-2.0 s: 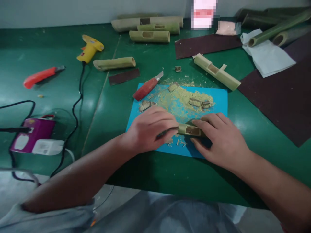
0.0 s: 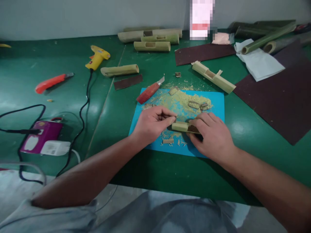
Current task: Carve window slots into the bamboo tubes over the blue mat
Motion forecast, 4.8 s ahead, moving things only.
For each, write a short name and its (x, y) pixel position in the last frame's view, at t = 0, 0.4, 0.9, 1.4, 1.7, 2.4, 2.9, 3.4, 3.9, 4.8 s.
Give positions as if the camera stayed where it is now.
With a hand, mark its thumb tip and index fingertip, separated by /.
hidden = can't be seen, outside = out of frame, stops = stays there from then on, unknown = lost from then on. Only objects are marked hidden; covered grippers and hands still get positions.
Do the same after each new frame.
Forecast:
left hand: (176, 119)/(175, 118) (174, 119)/(172, 120) (174, 119)/(171, 121) (173, 119)/(171, 121) (173, 120)/(171, 122) (172, 121)/(170, 123) (175, 120)/(172, 122) stops

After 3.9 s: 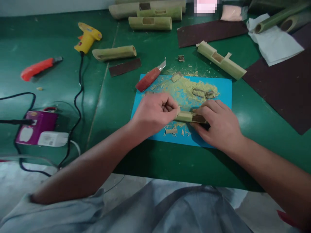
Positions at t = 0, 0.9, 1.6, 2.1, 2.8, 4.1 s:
small folded piece of dark sandpaper: (168, 108) (164, 107) (166, 114) (166, 115) (167, 118) (170, 118)
left hand: (179, 110)/(176, 112) (175, 109)/(176, 109) (172, 116)/(177, 114) (173, 115)/(179, 114) (176, 117)/(180, 117) (180, 117)/(183, 120)

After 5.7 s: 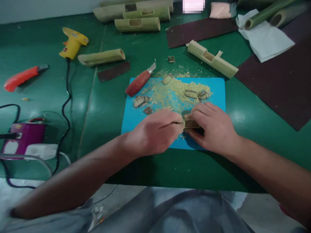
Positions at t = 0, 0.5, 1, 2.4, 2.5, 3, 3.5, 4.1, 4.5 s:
small folded piece of dark sandpaper: (174, 123) (174, 124) (174, 119) (173, 121) (173, 117) (170, 122) (171, 127) (163, 119) (165, 125)
left hand: (179, 126)/(180, 129) (178, 128)/(180, 131) (179, 128)/(182, 131) (178, 127)/(182, 131) (177, 128)/(180, 132) (174, 130)/(177, 133) (172, 130)/(177, 132) (170, 130)/(174, 132) (169, 129)/(171, 130)

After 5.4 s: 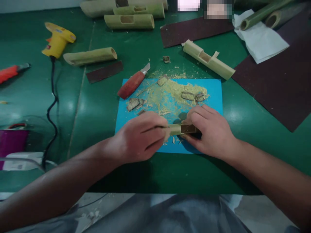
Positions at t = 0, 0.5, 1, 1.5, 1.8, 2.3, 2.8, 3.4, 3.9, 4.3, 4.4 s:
small folded piece of dark sandpaper: (160, 127) (168, 133) (171, 129) (169, 123) (170, 121) (174, 131) (168, 122) (169, 131) (163, 128) (162, 129) (159, 123)
left hand: (166, 135)/(169, 138) (171, 135)/(176, 137) (175, 134)/(178, 137) (177, 133)/(176, 138) (177, 132)/(177, 137) (178, 133)/(178, 137) (176, 132)/(177, 136) (173, 134)/(175, 138) (169, 137)/(173, 138) stops

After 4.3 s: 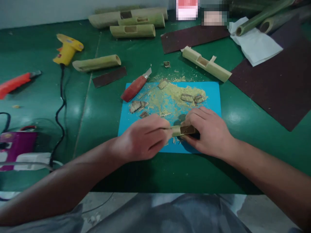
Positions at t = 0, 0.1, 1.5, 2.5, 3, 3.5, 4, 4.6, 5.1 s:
short bamboo tube with window slot: (180, 131) (180, 130) (187, 124) stops
small folded piece of dark sandpaper: (163, 129) (160, 124) (161, 129) (168, 128) (165, 121) (162, 129) (162, 129) (166, 126) (161, 127)
left hand: (169, 136)/(173, 138) (169, 136)/(172, 138) (169, 128)/(174, 128) stops
right hand: (181, 132)/(186, 129) (182, 132)/(186, 129) (185, 128)/(191, 123) stops

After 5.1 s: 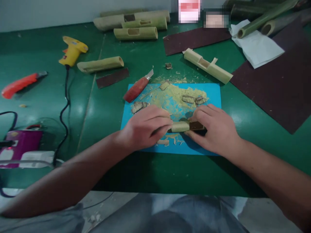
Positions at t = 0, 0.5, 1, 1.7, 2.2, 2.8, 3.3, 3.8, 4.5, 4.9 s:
small folded piece of dark sandpaper: (162, 128) (166, 124) (169, 127) (171, 129) (170, 128) (167, 121) (171, 126) (172, 129) (172, 129) (166, 130)

